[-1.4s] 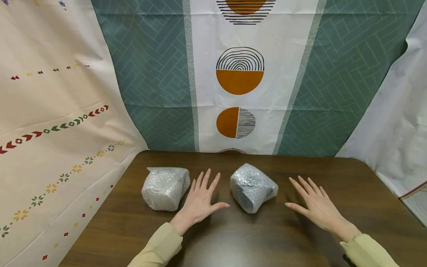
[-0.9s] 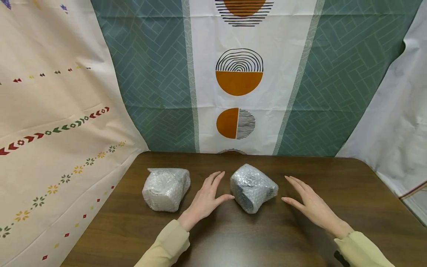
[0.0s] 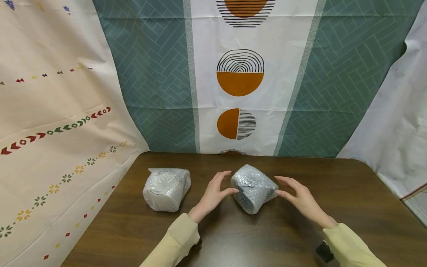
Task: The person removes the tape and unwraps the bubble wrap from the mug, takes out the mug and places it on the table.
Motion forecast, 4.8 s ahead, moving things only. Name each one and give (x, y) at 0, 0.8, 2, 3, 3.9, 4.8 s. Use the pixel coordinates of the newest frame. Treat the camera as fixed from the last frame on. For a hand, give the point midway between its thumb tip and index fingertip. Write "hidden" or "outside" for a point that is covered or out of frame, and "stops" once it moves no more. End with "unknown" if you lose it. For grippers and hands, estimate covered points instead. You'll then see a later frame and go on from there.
right hand: (275, 186) (269, 186) (268, 188) (265, 193) (265, 194) (268, 189)

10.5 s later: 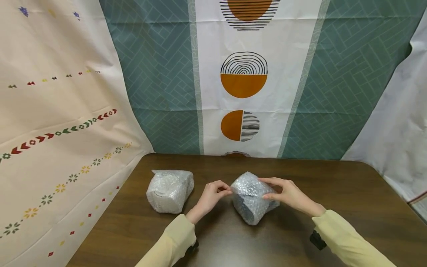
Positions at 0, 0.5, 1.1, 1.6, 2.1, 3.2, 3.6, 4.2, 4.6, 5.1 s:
strip of clear tape: (233, 192) (229, 193) (225, 192) (226, 189) (243, 163) stops
left hand: (230, 192) (226, 194) (222, 191) (222, 189) (228, 189) (239, 192) stops

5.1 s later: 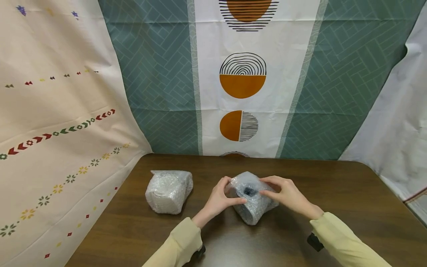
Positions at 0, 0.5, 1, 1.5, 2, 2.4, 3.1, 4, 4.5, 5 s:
bubble wrap sheet: (252, 198) (256, 196) (258, 194) stops
right hand: (259, 187) (266, 180) (274, 175) (283, 174) (289, 177) (291, 180) (294, 179) (280, 179) (269, 187) (261, 191)

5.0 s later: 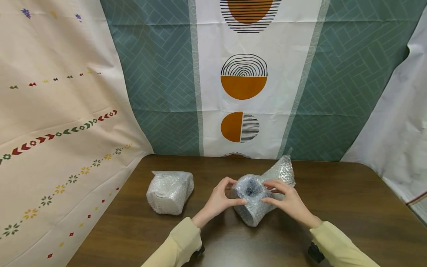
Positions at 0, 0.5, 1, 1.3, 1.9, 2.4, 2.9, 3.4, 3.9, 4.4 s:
bubble wrap sheet: (262, 194) (261, 195) (261, 195) (261, 195) (260, 195) (259, 194) (259, 193) (258, 189) (257, 187) (255, 186)
left hand: (240, 192) (240, 193) (237, 189) (237, 189) (237, 185) (236, 181) (233, 177) (224, 170) (215, 171) (213, 175)

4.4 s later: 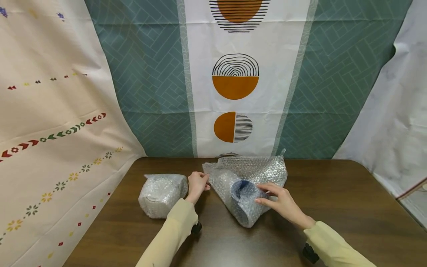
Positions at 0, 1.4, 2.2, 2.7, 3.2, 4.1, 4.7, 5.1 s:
left hand: (207, 176) (205, 181) (221, 179) (233, 187) (235, 192) stops
right hand: (255, 195) (255, 195) (255, 195) (255, 195) (255, 194) (256, 191) (252, 186) (257, 189)

